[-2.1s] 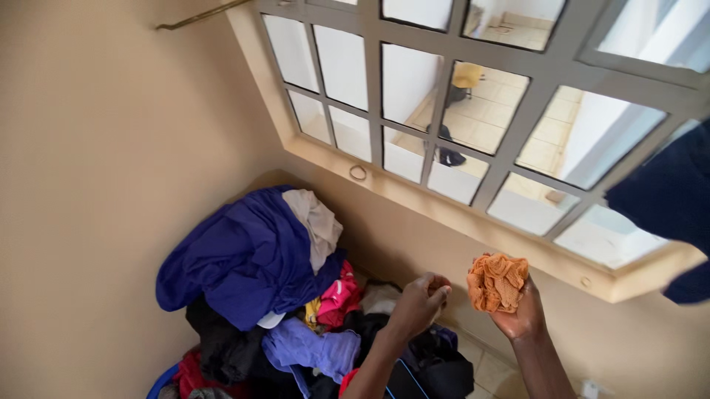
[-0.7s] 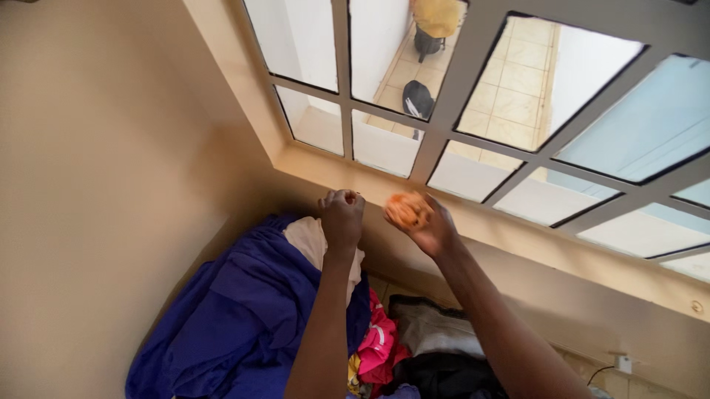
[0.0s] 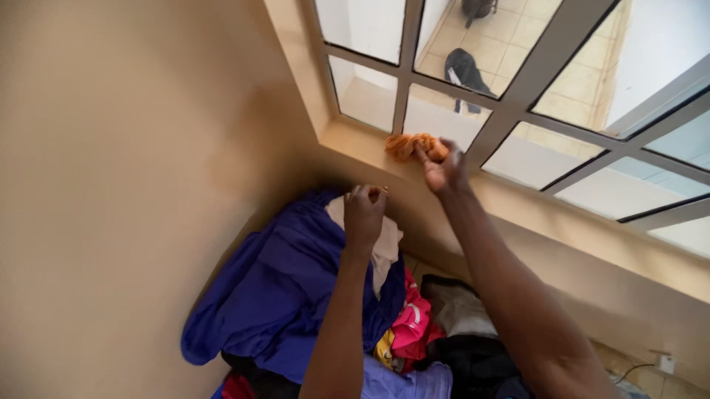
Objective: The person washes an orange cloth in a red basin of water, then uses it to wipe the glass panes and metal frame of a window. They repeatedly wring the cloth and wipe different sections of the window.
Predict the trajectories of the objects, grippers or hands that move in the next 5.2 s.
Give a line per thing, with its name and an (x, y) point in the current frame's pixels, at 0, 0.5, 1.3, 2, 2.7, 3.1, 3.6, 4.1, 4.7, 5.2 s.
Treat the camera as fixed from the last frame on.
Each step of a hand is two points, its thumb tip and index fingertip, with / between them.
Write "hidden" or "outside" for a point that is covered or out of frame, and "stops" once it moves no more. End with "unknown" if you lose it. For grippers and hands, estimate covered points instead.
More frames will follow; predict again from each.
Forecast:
orange cloth: (417, 147) (412, 156) (412, 156) (412, 156) (412, 156) (412, 156) (412, 156) (412, 156) (412, 117) (360, 93)
thin elastic band: (377, 193) (357, 256) outside outside hidden hidden hidden hidden hidden hidden
left hand: (385, 197)/(381, 198) (383, 241)/(381, 241) outside outside outside outside outside (386, 293)/(384, 280) (399, 117)/(402, 109) (345, 107)/(356, 105)
right hand: (440, 142)/(430, 143) (444, 201)/(440, 196) outside outside outside outside outside (402, 221)/(406, 194) (417, 143)/(415, 116) (370, 139)/(360, 120)

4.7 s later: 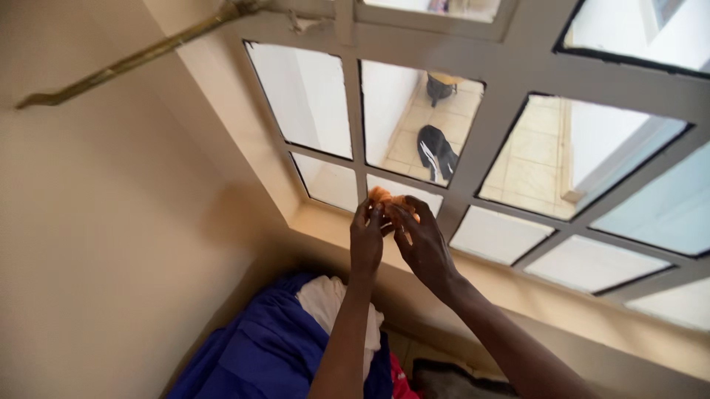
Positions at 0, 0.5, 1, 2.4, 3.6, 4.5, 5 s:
orange cloth: (388, 204) (337, 181) (338, 193) (381, 236) (332, 115) (350, 94) outside
left hand: (376, 204)/(379, 194) (323, 194)/(335, 190) (333, 185)/(340, 181) (351, 207)/(346, 214) (307, 149)/(336, 131) (312, 113)/(310, 99) outside/(326, 15)
right hand: (396, 230)/(391, 205) (349, 225)/(338, 207) (373, 230)/(362, 205) (364, 254)/(363, 232) (348, 151)/(321, 129) (349, 135)/(335, 117) outside

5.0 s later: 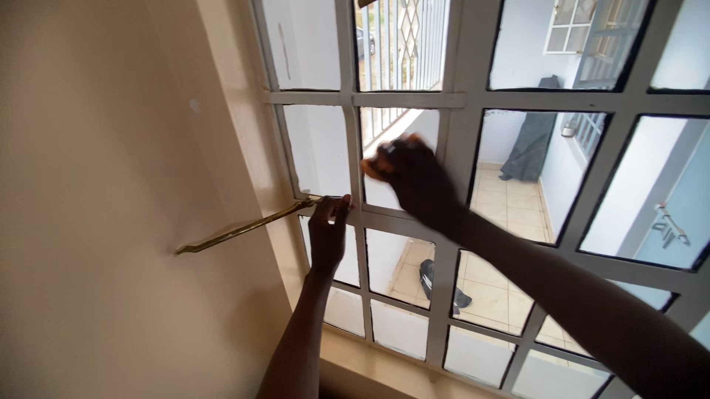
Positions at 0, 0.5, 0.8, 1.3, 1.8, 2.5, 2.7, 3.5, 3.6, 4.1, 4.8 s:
orange cloth: (388, 158) (376, 145) (388, 178) (312, 121) (310, 161) (392, 184) (384, 211) (390, 213) (392, 219) (430, 372) (339, 337)
left hand: (348, 201)/(350, 207) (363, 210)/(353, 204) (358, 205)/(349, 200) (360, 210)/(350, 203) (358, 214)/(354, 212) (369, 204)/(352, 197) (368, 213)/(350, 206) (363, 212)/(352, 206) (362, 216)/(352, 210) (356, 267)/(346, 259) (338, 338)/(332, 333)
right hand: (392, 180)/(376, 160) (387, 170)/(369, 153) (393, 197)/(374, 182) (309, 166)/(304, 155) (314, 181)/(306, 170) (398, 207)/(382, 186) (406, 231)/(396, 216) (399, 230)/(386, 216) (404, 242)/(387, 227) (430, 389)/(433, 368) (335, 369)/(342, 339)

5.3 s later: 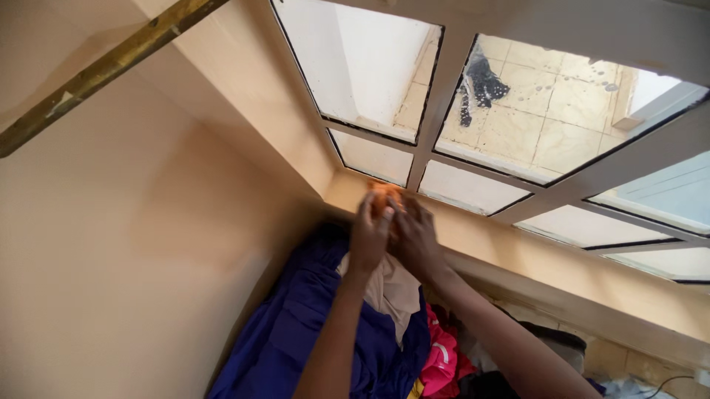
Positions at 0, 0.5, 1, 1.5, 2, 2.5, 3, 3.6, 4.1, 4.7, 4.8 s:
orange cloth: (385, 199) (348, 179) (398, 144) hidden hidden hidden hidden hidden hidden hidden hidden
left hand: (389, 208)/(375, 190) (349, 200)/(336, 185) (415, 165)/(375, 119) outside unknown
right hand: (384, 237)/(391, 201) (359, 169)/(345, 164) (451, 159)/(416, 144) unknown

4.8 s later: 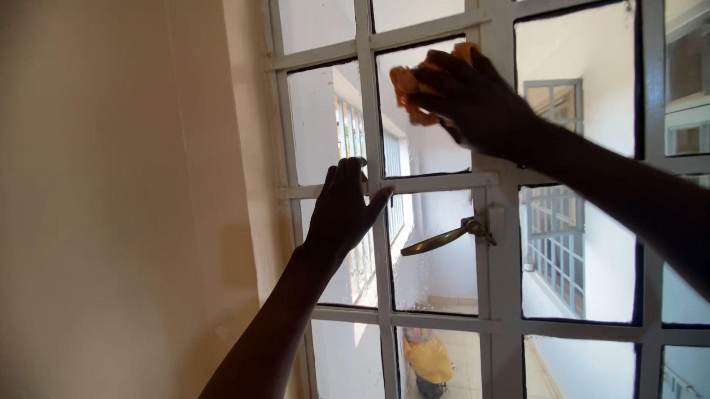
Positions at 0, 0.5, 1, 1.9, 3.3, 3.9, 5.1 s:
orange cloth: (428, 84) (329, 83) (381, 3) (317, 18) (321, 107) (325, 178) (434, 305)
left hand: (392, 191)/(365, 166) (368, 210)/(366, 195) (385, 194)/(373, 162) (391, 194)/(365, 184) (302, 260)/(297, 244) (306, 239)/(302, 216) (401, 384)/(398, 334)
right hand: (442, 130)/(410, 95) (332, 114)/(311, 103) (390, 28)/outside (298, 52)/(297, 10) (304, 118)/(305, 87) (305, 222)/(302, 210) (431, 333)/(417, 302)

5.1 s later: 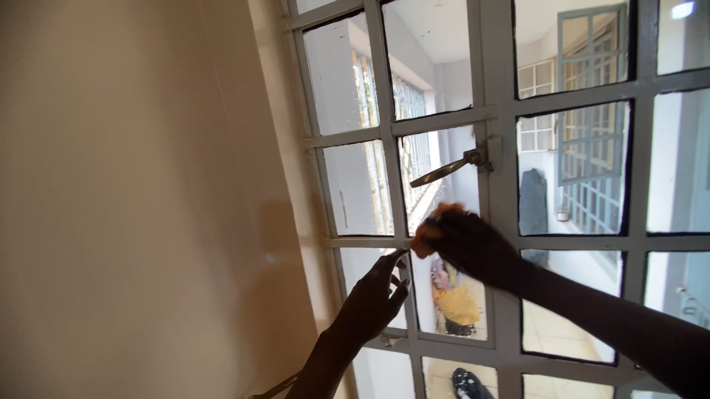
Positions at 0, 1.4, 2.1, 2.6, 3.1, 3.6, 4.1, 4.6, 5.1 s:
orange cloth: (437, 227) (374, 290) (384, 310) (432, 351) (452, 390) (391, 360) outside outside outside
left hand: (409, 286)/(406, 250) (393, 363)/(386, 344) (405, 395)/(403, 381) outside/(402, 388) outside outside/(394, 391) outside outside outside
right hand: (435, 250)/(421, 225) (376, 313)/(358, 302) (390, 327)/(384, 318) (441, 375)/(420, 355) outside/(438, 394) (388, 396)/(373, 378) outside outside outside

